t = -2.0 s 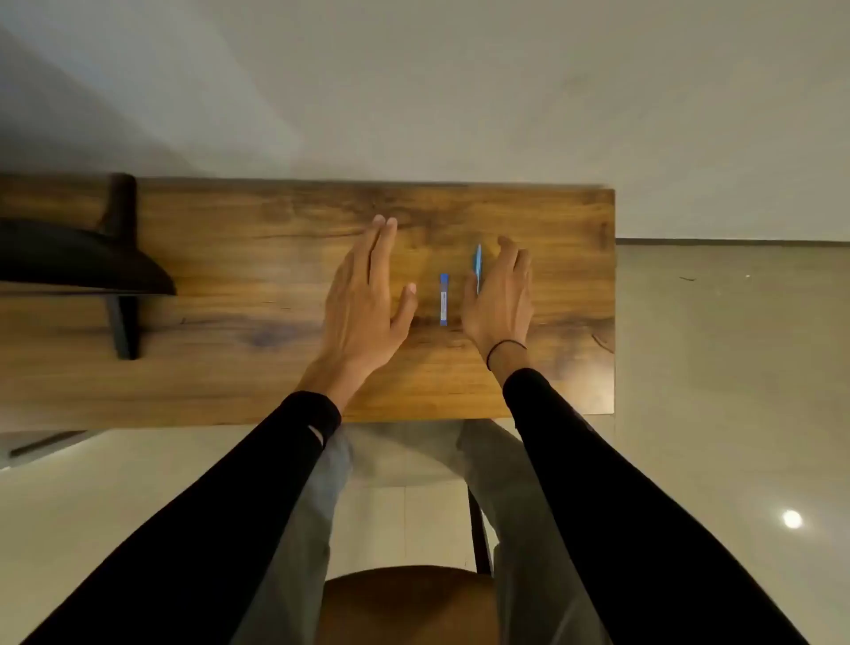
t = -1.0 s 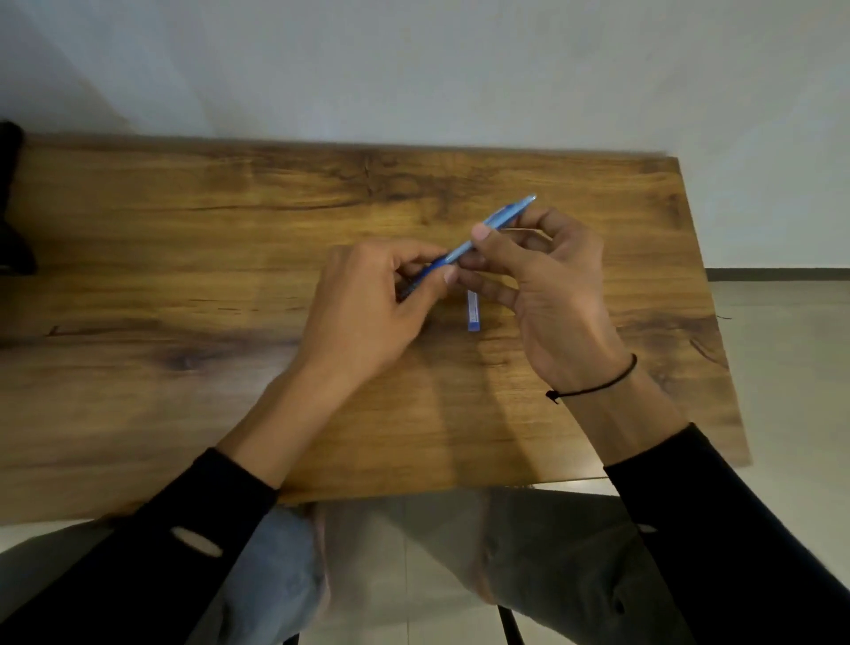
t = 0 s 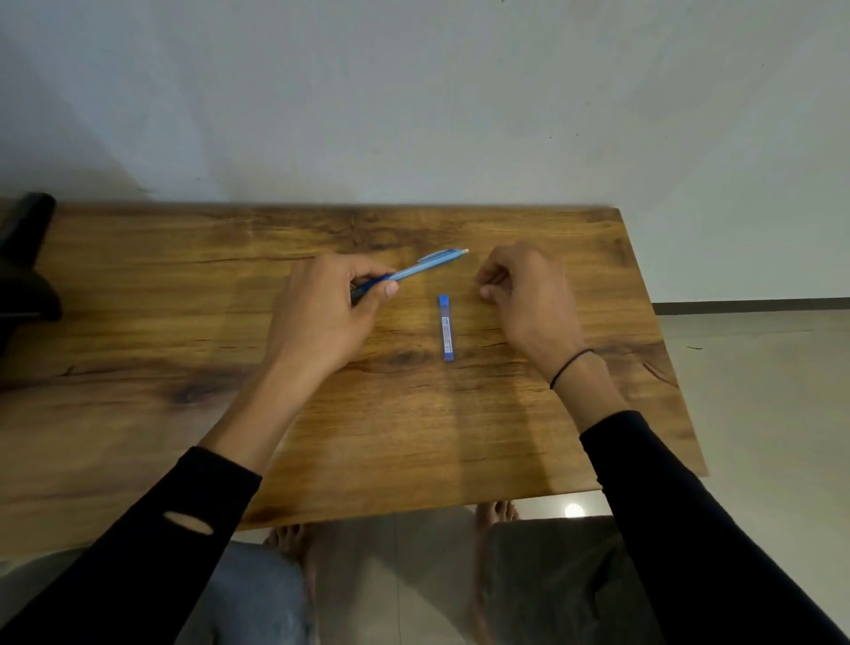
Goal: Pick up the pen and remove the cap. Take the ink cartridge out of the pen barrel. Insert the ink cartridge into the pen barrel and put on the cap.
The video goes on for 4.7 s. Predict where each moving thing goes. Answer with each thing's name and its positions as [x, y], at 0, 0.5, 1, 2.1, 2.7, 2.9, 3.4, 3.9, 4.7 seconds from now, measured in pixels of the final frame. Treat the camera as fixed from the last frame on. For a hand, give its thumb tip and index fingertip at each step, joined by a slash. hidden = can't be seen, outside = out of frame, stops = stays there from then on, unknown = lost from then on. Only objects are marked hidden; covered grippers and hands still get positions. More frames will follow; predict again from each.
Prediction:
blue mechanical pencil: [405, 273] [405, 273] [402, 271] [392, 290] [390, 281] stops
translucent lead refill case: [446, 331] [446, 331] [446, 331] [446, 331] [429, 304] [429, 307] [463, 287] [447, 273] [416, 270]
small blue refill case cap: [444, 301] [444, 301] [444, 301] [444, 301] [411, 281] [407, 283] [412, 294] [418, 304] [418, 304]
left hand: [392, 278]/[397, 265] [393, 277]/[395, 261] [387, 274]/[391, 261] [384, 288]/[376, 266] [407, 269]/[412, 281] [403, 275]/[408, 285] [423, 316]/[424, 321] [314, 226]/[414, 241] [279, 238]/[433, 232]
right hand: [494, 290]/[481, 285] [481, 254]/[479, 251] [510, 260]/[515, 265] [435, 297]/[461, 298] [414, 295]/[434, 294] [410, 293]/[433, 292] [449, 270]/[470, 281] [435, 271]/[440, 260] [443, 261]/[416, 277]

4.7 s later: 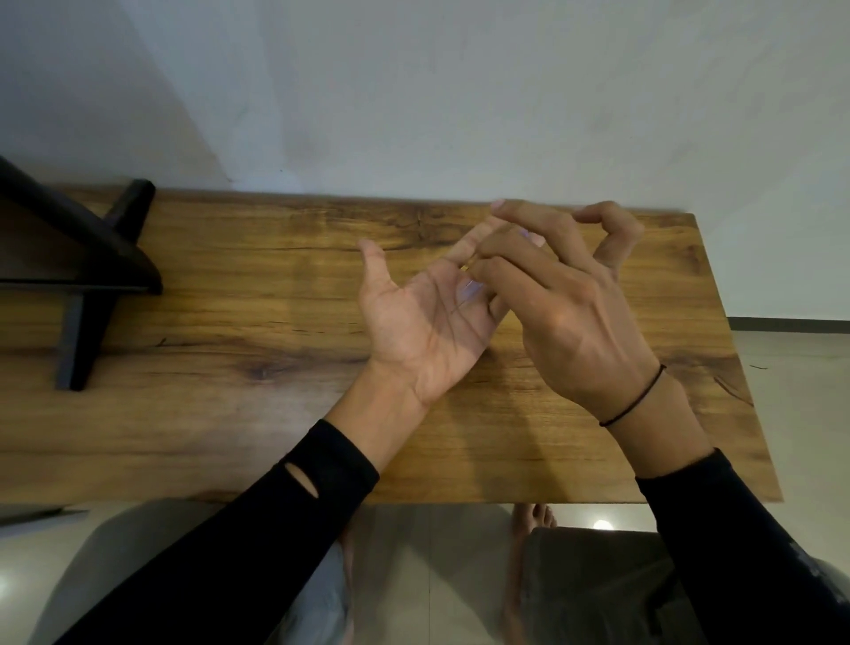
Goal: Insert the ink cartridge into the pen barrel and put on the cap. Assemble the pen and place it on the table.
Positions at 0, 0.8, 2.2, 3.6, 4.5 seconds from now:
blue mechanical pencil: [477, 277] [477, 277] [477, 277] [538, 247] [542, 244]
translucent lead refill case: [494, 267] [561, 279] hidden [535, 328] [535, 328]
thin pencil lead: [448, 319] [428, 291] [459, 315] hidden hidden
left hand: [362, 231]/[506, 231] [333, 209]/[476, 195] [379, 220]/[510, 236] [504, 273]/[509, 263] [503, 273]/[518, 258]
right hand: [521, 260]/[492, 274] [566, 283]/[550, 275] [504, 296]/[487, 300] [605, 213]/[607, 214] [586, 222]/[592, 214]

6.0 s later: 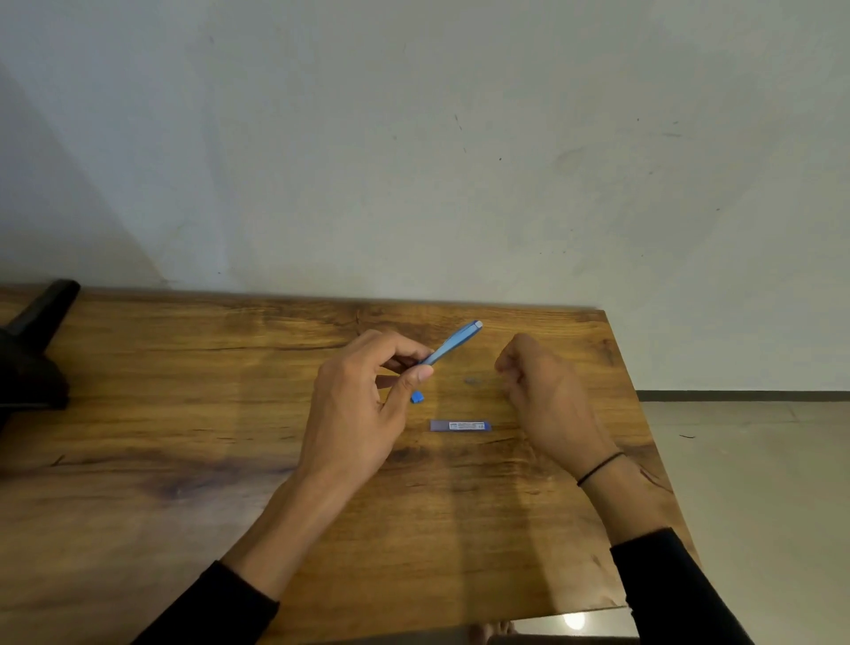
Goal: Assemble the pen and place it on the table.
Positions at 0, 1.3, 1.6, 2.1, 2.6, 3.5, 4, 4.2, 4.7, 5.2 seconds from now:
blue mechanical pencil: [437, 354] [429, 370] [427, 365] [422, 363] [421, 362] [424, 371] [468, 340] [581, 296] outside outside
clear blue pencil end cap: [471, 382] [471, 382] [471, 382] [459, 393] hidden hidden [517, 294] [716, 245] hidden hidden
left hand: [423, 364]/[428, 351] [415, 376]/[419, 369] [413, 370]/[418, 364] [410, 372]/[414, 365] [409, 370]/[412, 363] [412, 371]/[414, 368] [452, 370]/[439, 355] [428, 301]/[421, 319] [421, 220]/[429, 245] [428, 215]/[436, 242]
right hand: [519, 376]/[503, 365] [477, 353]/[500, 329] [482, 355]/[490, 320] [470, 388]/[473, 386] [498, 333]/[499, 321] [471, 352]/[474, 343] [498, 305]/[472, 306] [661, 231]/[618, 274] outside outside

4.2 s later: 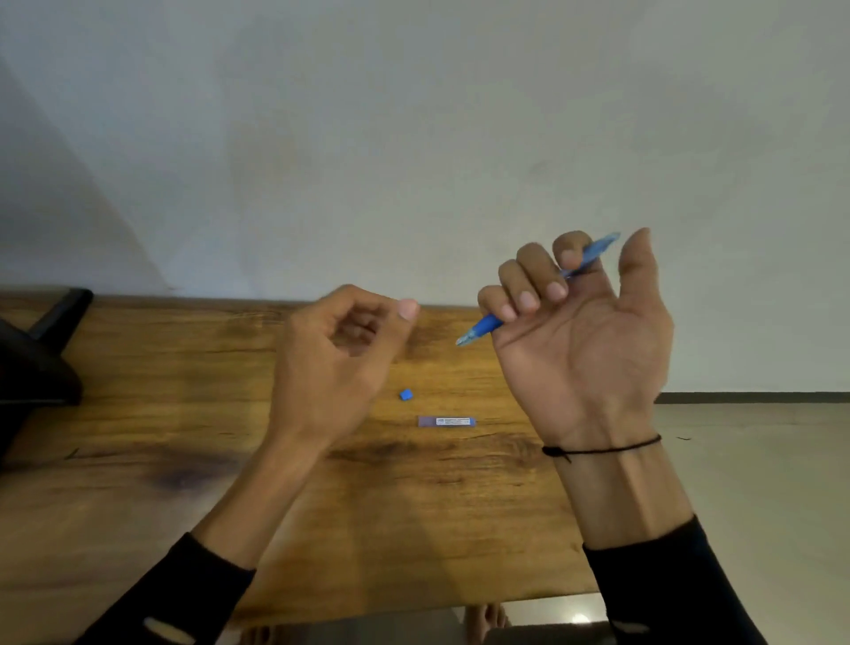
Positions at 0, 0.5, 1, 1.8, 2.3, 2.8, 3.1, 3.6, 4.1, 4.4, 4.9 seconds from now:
blue mechanical pencil: [537, 290] [796, 235] outside [849, 215] [648, 257] [477, 295] [477, 348] [482, 386] [465, 381] stops
translucent lead refill case: [446, 422] [446, 422] [446, 422] [446, 422] [446, 422] [446, 422] [446, 422] [446, 422] [435, 433] [428, 386] [388, 356]
clear blue pencil end cap: [612, 238] outside outside outside [637, 209] [506, 235] [476, 294] [476, 346] stops
left hand: [405, 299]/[402, 316] [392, 225]/[399, 247] [395, 220]/[403, 243] [397, 231]/[408, 252] [475, 273]/[475, 296] [443, 341]/[457, 347] [428, 361]/[432, 371] [418, 354]/[418, 365] [402, 349]/[404, 358] [407, 354]/[413, 358] [386, 336]/[395, 345]
right hand: [612, 232]/[570, 270] outside outside outside [718, 162]/[673, 190] [459, 300]/[455, 295] [470, 352]/[489, 344] [471, 391]/[495, 381] [424, 435]/[439, 426] [421, 368]/[429, 377] [409, 368]/[416, 362]

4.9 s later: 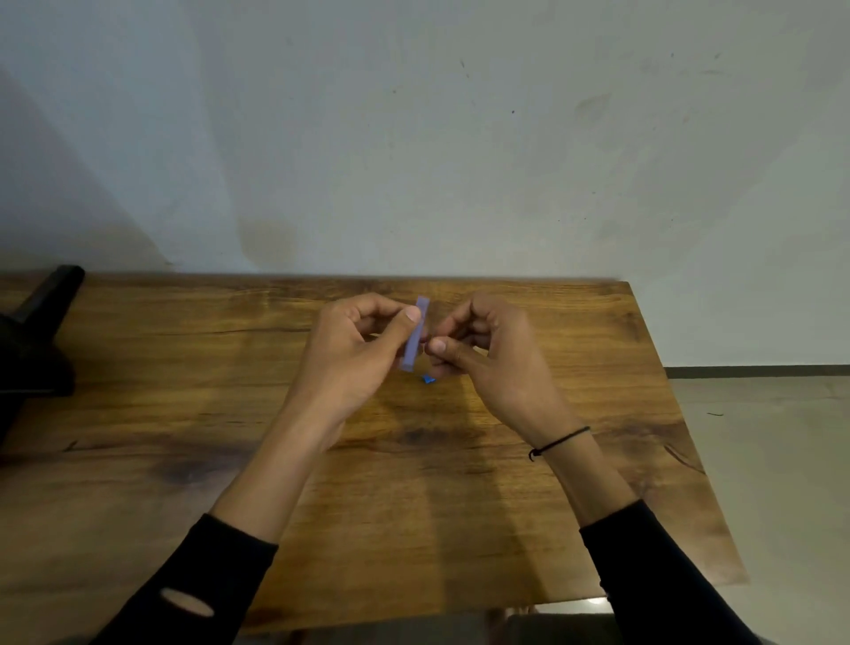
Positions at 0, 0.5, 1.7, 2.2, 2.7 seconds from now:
translucent lead refill case: [414, 334] [405, 328] [414, 354] [420, 335] [439, 377]
small blue refill case cap: [429, 378] hidden [448, 343] [432, 312] [437, 349]
left hand: [410, 311]/[421, 321] [406, 301]/[412, 311] [432, 344]/[435, 345] [432, 332]/[416, 314] [428, 347]/[424, 344]
right hand: [435, 347]/[444, 340] [438, 374]/[436, 366] [453, 343]/[465, 325] [434, 338]/[437, 304] [422, 425]/[437, 340]

